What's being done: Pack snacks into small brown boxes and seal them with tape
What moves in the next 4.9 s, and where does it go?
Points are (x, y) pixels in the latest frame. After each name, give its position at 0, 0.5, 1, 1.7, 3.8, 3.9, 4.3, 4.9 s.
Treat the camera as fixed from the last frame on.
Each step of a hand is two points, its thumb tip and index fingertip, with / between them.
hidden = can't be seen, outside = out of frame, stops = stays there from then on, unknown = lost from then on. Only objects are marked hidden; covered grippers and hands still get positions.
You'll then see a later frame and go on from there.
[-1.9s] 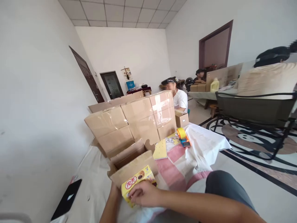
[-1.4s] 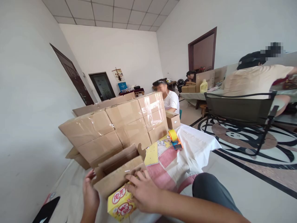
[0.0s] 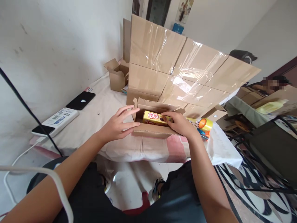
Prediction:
small brown cardboard box: (153, 126) (156, 125) (156, 124) (157, 125) (158, 122) (159, 122) (161, 126) (166, 129)
left hand: (133, 126)/(141, 124) (138, 126)/(143, 125) (135, 125)/(142, 124) (137, 125)/(143, 124) (150, 127)/(153, 117) (150, 126)/(154, 115) (151, 127)/(155, 118) (165, 127)/(163, 114)
right hand: (169, 120)/(160, 116) (182, 121)/(177, 118) (169, 120)/(164, 115) (169, 122)/(164, 115) (204, 122)/(212, 121) (202, 123)/(209, 123) (206, 128)/(207, 130) (215, 123)/(209, 123)

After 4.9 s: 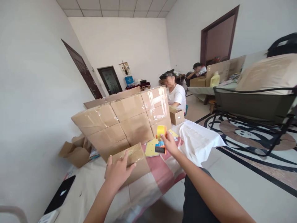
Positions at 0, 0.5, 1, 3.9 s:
orange dispenser with yellow tape: (161, 139) (149, 151) (161, 141) (175, 139)
left hand: (132, 162)/(128, 152) (147, 160)/(151, 166) (156, 166)/(159, 174) unknown
right hand: (161, 133)/(161, 134) (151, 151)/(149, 150) (165, 135)/(161, 138) (134, 178)/(137, 180)

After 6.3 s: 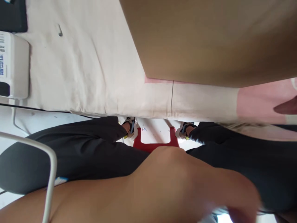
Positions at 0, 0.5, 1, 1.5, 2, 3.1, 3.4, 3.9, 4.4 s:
small brown cardboard box: (213, 40) (213, 40) (213, 40) (213, 40) (213, 40) (180, 42) (181, 47) (191, 39) (198, 38)
strip of clear tape: hidden (213, 130) (198, 118) hidden hidden hidden hidden hidden hidden

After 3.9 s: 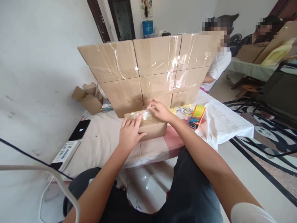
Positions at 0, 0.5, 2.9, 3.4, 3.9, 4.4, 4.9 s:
small brown cardboard box: (148, 125) (147, 125) (188, 105) (221, 97) (207, 91) stops
left hand: (144, 133)/(141, 115) (144, 133)/(142, 114) (136, 129)/(130, 116) unknown
right hand: (148, 107)/(151, 110) (149, 108)/(151, 112) (206, 117)/(206, 104) (217, 103)/(238, 101) (208, 103)/(211, 101) (139, 112)/(142, 117) (106, 109)/(104, 103)

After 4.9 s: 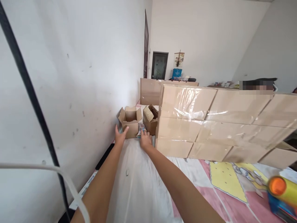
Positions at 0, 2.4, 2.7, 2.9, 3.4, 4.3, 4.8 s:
small brown cardboard box: (130, 123) hidden (199, 201) (202, 204) (209, 211) (214, 220) (202, 206)
colorful printed snack bag: (142, 129) outside (229, 185) (204, 219) (222, 220) hidden hidden
right hand: (141, 138)/(141, 130) outside (269, 205)/(271, 205) outside/(213, 217) (281, 222)/(247, 202) (241, 216)/(233, 179) outside

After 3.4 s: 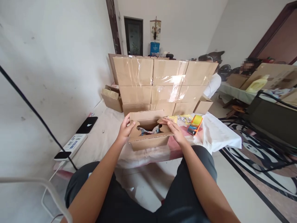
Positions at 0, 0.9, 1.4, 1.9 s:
left hand: (136, 122)/(133, 116) (147, 135)/(149, 125) (148, 137)/(150, 127) (149, 136)/(150, 127)
right hand: (170, 122)/(163, 121) (161, 128)/(165, 116) (203, 116)/(212, 115) (198, 122)/(199, 124)

